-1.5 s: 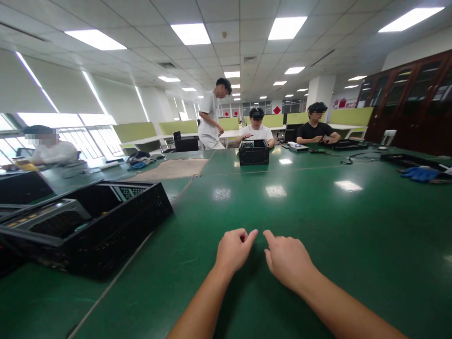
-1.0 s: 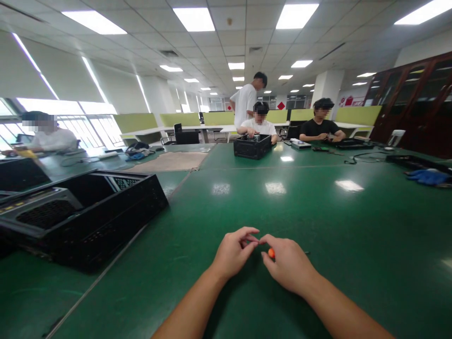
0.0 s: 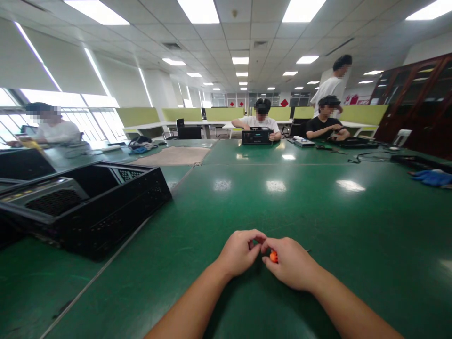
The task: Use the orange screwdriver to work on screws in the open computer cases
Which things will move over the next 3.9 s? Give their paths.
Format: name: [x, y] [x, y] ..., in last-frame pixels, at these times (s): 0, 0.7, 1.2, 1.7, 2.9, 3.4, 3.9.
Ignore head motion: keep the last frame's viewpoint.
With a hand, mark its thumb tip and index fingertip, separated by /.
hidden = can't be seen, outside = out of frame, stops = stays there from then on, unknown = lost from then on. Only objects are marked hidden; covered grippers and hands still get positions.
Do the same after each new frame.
orange and black screwdriver: [275, 256] [275, 257] [275, 257] [275, 258] [277, 263] [266, 264] [266, 262]
left hand: [257, 249]/[268, 246] [257, 250]/[268, 247] [258, 251]/[268, 247] [257, 252]/[268, 248] [259, 246]/[265, 245] [254, 238]/[258, 240] [260, 216]/[263, 207]
right hand: [267, 260]/[264, 257] [267, 260]/[265, 259] [268, 260]/[266, 260] [268, 261]/[266, 260] [267, 270]/[260, 260] [259, 272]/[251, 259] [261, 271]/[249, 255]

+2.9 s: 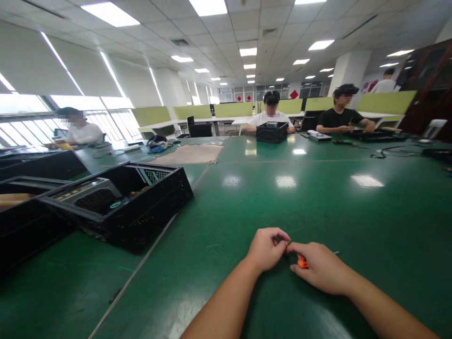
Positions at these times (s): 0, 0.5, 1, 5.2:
orange and black screwdriver: [304, 262] [293, 262] [293, 260] hidden
black computer case with teal fan: [272, 132] [272, 132] [272, 132] [380, 292]
left hand: [285, 244]/[290, 244] [279, 236]/[284, 239] [285, 215]/[288, 206] outside
right hand: [294, 268]/[286, 258] [288, 269]/[277, 257] [289, 269]/[276, 253] unknown

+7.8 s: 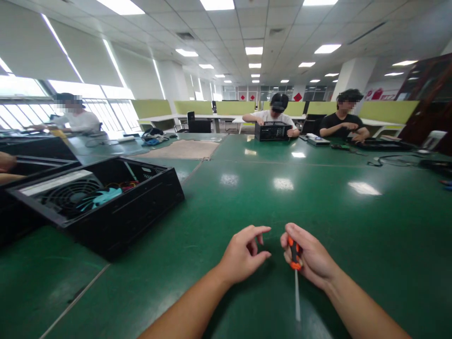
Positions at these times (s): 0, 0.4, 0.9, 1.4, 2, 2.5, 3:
orange and black screwdriver: [295, 264] [270, 245] [272, 253] [269, 245] [278, 247] [279, 244] [273, 248]
left hand: [271, 256]/[271, 233] [272, 253]/[274, 250] [274, 263]/[275, 254] [257, 240]/[259, 226] [257, 239]/[260, 228] [258, 241]/[261, 231] [263, 243]/[267, 240]
right hand: [288, 229]/[289, 237] [275, 251]/[271, 250] [266, 265]/[270, 260] [270, 257]/[266, 250] [270, 252]/[268, 253] [269, 255]/[267, 256] [267, 255]/[270, 264]

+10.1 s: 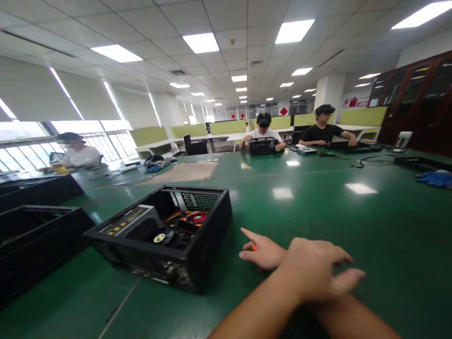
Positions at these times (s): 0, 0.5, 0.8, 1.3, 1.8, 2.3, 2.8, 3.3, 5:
orange and black screwdriver: [254, 248] [288, 284] [291, 280] [294, 277] [273, 258] [265, 238] [276, 234] [278, 236] hidden
black computer case with red circuit board: [263, 146] [263, 146] [263, 146] [263, 146] [263, 146] [263, 146] [263, 146] [263, 146] [280, 179]
left hand: [364, 282]/[354, 268] [264, 224]/[265, 235] [276, 238]/[276, 244] [276, 241]/[277, 247] [266, 230]/[270, 221] [266, 229]/[265, 218] [267, 229]/[268, 220] [267, 229]/[269, 221] [283, 193]/[275, 184]
right hand: [244, 239]/[243, 230] [278, 288]/[254, 260] [268, 266]/[265, 269] [270, 262]/[262, 263] [280, 244]/[264, 238] [267, 247]/[265, 250] [272, 236]/[271, 237] [271, 238]/[270, 240] unknown

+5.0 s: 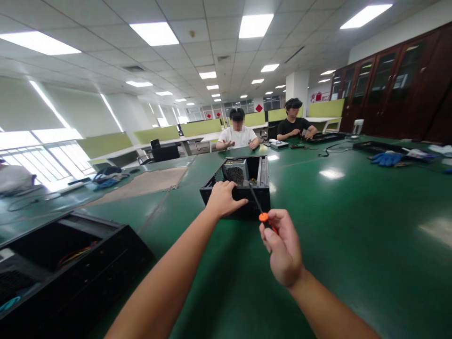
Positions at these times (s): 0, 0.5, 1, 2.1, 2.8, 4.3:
orange and black screwdriver: hidden [260, 223] [275, 209] [281, 213] [278, 224] [241, 266]
black computer case with red circuit board: [239, 186] [252, 330] [267, 320] [267, 320] [267, 320] [262, 309]
round CPU cooler with fan: hidden [263, 299] [282, 284] [255, 281] [247, 279] [221, 282]
left hand: [248, 200]/[239, 190] outside outside/[278, 253] [234, 324]/[266, 255] [230, 296]/[255, 254] outside

